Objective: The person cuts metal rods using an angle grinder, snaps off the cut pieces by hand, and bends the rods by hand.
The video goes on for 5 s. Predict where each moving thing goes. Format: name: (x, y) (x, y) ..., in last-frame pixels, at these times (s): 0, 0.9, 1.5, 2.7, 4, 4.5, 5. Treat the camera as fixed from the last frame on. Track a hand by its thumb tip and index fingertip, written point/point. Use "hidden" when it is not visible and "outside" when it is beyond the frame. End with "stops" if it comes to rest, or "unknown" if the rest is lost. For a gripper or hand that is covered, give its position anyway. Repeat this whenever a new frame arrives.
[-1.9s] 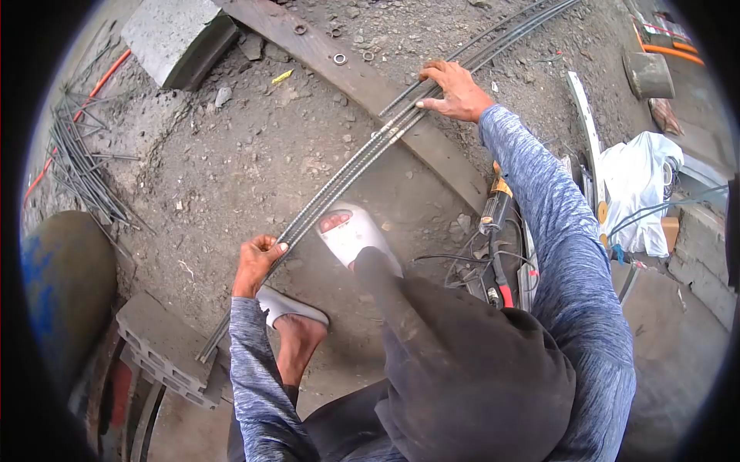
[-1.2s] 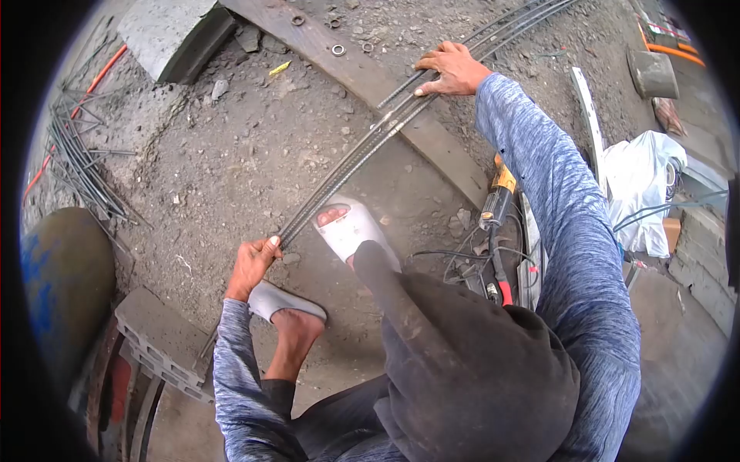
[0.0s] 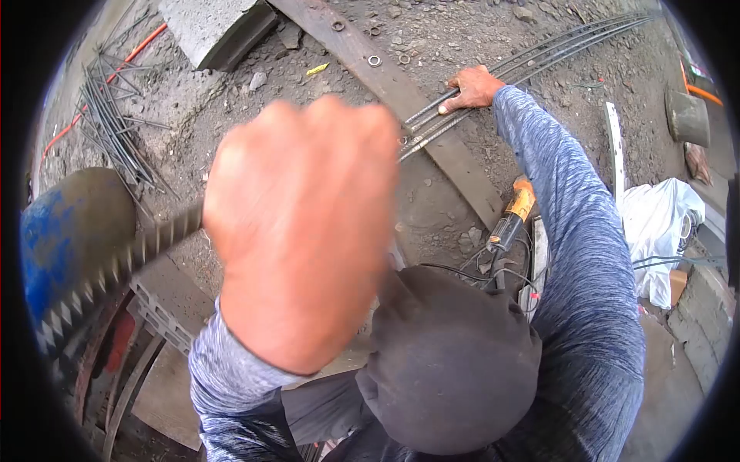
short ribbed metal rod: (314, 221) (314, 221) (314, 221) (306, 216) (264, 232) (301, 225) (122, 217)
bundle of long metal rods: (543, 54) (547, 49) (550, 47) (529, 64) (536, 63) (545, 60) (529, 56)
left hand: (349, 165)/(314, 175) (129, 225)/(129, 229) (303, 236)/(297, 234) (280, 244)/(273, 253) (254, 266)/(230, 277) (267, 269)/(266, 271) (182, 208)/(175, 198)
right hand: (445, 113)/(454, 86) (445, 109)/(462, 90) (441, 108)/(462, 90) (440, 127)/(450, 97) stops

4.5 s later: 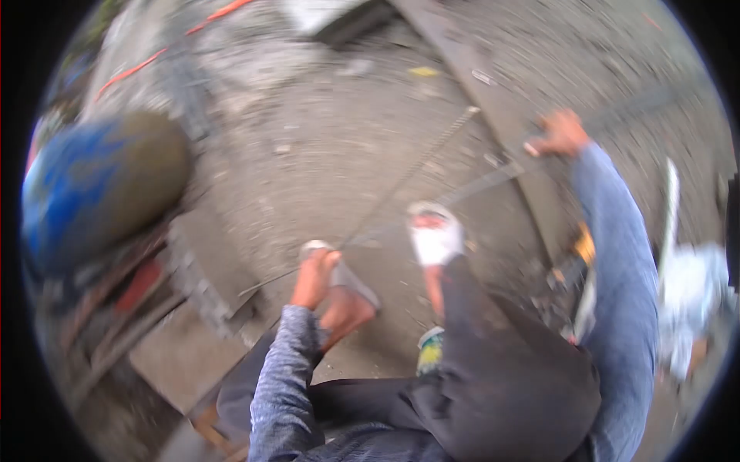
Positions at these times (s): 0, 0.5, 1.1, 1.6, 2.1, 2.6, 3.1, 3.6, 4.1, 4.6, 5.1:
short ribbed metal rod: (364, 222) (158, 178) hidden hidden hidden hidden hidden hidden hidden hidden hidden
short ribbed metal rod: (376, 231) (376, 231) (380, 226) (383, 222) (370, 231) (339, 258) (321, 233) (366, 220) (190, 168) hidden hidden
bundle of long metal rods: (630, 112) (619, 106) (617, 114) (609, 114) (613, 111) (611, 114) (622, 113) (626, 113) (626, 110) stops
left hand: (333, 255)/(330, 257) (261, 169)/(254, 157) (358, 243)/(349, 242) (355, 241)/(344, 250) (332, 253)/(318, 265) (312, 288)/(287, 311) (305, 259)/(271, 267) (325, 255)/(316, 258) (191, 212)/(194, 223) (291, 312)/(288, 278) (235, 282)/(236, 276)
right hand: (531, 152)/(542, 126) (532, 151)/(547, 131) (535, 167)/(543, 117) (532, 162)/(541, 125) (532, 159)/(542, 129) (532, 156)/(542, 129) (531, 158)/(540, 127) (533, 159)/(543, 130) (533, 160)/(543, 127) (536, 155)/(559, 121) (581, 123)/(560, 115)

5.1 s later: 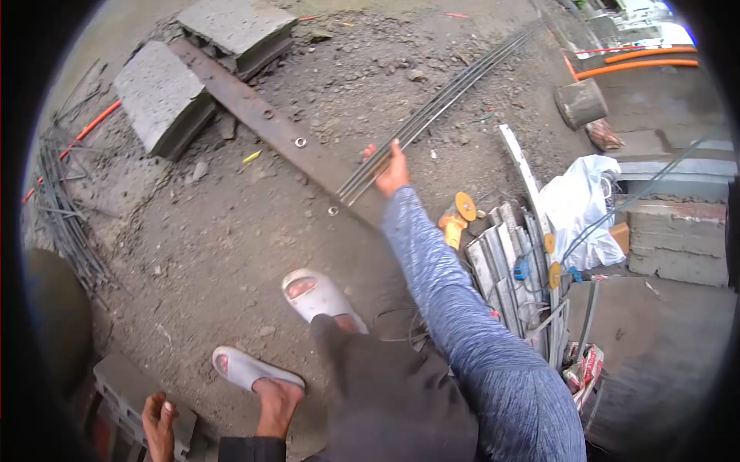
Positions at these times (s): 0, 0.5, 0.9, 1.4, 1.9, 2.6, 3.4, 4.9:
bundle of long metal rods: (439, 104) (438, 112) (379, 166) (311, 252) (279, 295) (253, 330) (244, 340) (237, 351)
left hand: (169, 403)/(168, 400) (274, 219)/(270, 214) (319, 246)/(311, 256) (229, 377)/(227, 385) (230, 378)/(228, 382) (223, 374)/(221, 377) (215, 385)/(212, 386) (211, 398)/(204, 394)
right hand: (398, 141)/(379, 143) (392, 161)/(377, 165) (278, 280)/(261, 286) (309, 294)/(313, 285) (283, 281)/(283, 258) (295, 261)/(308, 251) (269, 289)/(284, 276) (275, 298)/(280, 289)

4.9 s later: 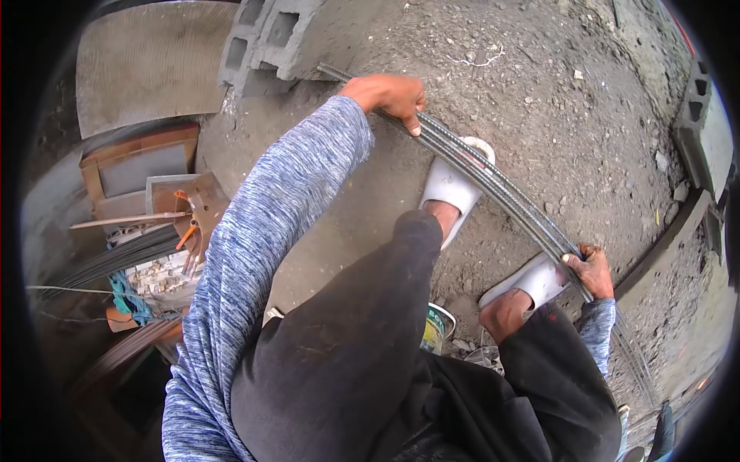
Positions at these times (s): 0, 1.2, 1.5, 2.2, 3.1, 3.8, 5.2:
bundle of long metal rods: (511, 201) (515, 202) (515, 203) (511, 194) (548, 247) (556, 241) (594, 211)
left hand: (413, 133)/(409, 115) (424, 148)/(427, 137) (427, 153)/(433, 137) (413, 147)/(424, 132) (468, 187)/(491, 163) (462, 179)/(489, 162) (365, 299)/(373, 276)
right hand: (566, 257)/(572, 262) (553, 256)/(562, 258) (552, 259)/(561, 254) (538, 247)/(545, 232) (544, 256)/(568, 218) (585, 301)/(599, 291) (548, 431)/(556, 397)

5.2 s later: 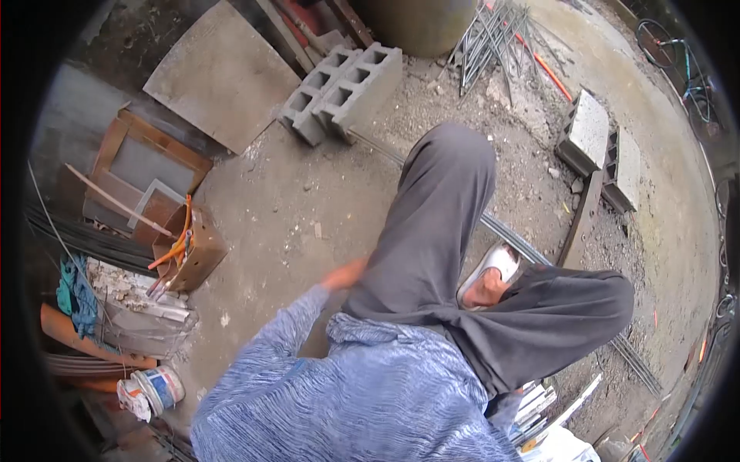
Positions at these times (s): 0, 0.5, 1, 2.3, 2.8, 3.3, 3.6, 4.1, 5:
yellow angle grinder: (542, 356) (542, 356) (542, 356) (542, 356) (539, 354) (572, 364) (604, 377) (601, 375) (610, 382)
left hand: (377, 268)/(378, 261) (372, 164)/(391, 167) (355, 161)/(391, 179) (451, 206)/(450, 219) (416, 208)/(417, 217) (397, 78)/(392, 67) (587, 371)/(611, 332) (551, 414)/(559, 388) (611, 382)/(627, 341)
right hand: (570, 348)/(556, 329) (591, 320)/(577, 299) (590, 337)/(579, 315) (525, 367)/(519, 366) (546, 346)/(536, 348) (567, 356)/(566, 354) (593, 369)/(609, 361) (597, 371)/(616, 358) (602, 371)/(606, 363)

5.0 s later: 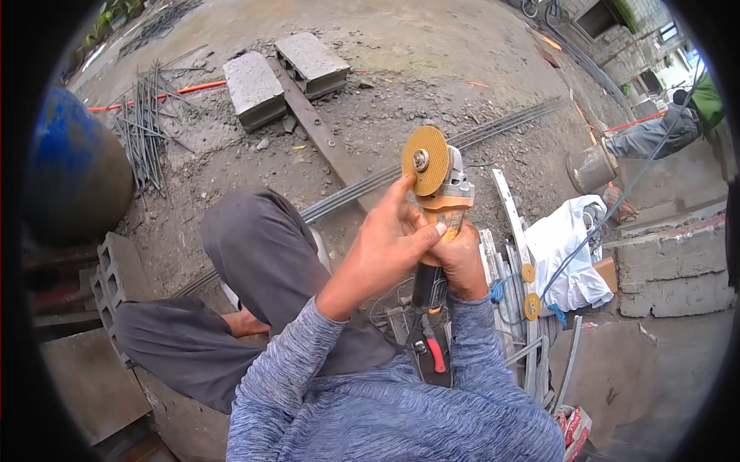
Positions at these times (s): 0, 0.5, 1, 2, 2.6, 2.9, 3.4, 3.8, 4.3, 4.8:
yellow angle grinder: (441, 225) (433, 224) (427, 220) (432, 218) (444, 203) (436, 202) (447, 199) (438, 220) (419, 223) (391, 216)
left hand: (435, 228)/(403, 176) (446, 291)/(435, 260) (368, 253)/(384, 216) (431, 288)/(408, 265) (406, 277)/(399, 250) (401, 274)/(391, 245) (409, 272)/(393, 231) (179, 224)/(190, 212) (246, 284)/(242, 278) (294, 233)/(276, 213)
right hand: (419, 229)/(424, 210) (412, 234)/(419, 214) (405, 231)/(422, 205) (426, 219)/(423, 212) (427, 203)/(428, 206) (419, 200)/(422, 202) (428, 201)/(431, 202) (422, 226)/(429, 224) (405, 235)/(411, 231) (383, 232)/(390, 223)

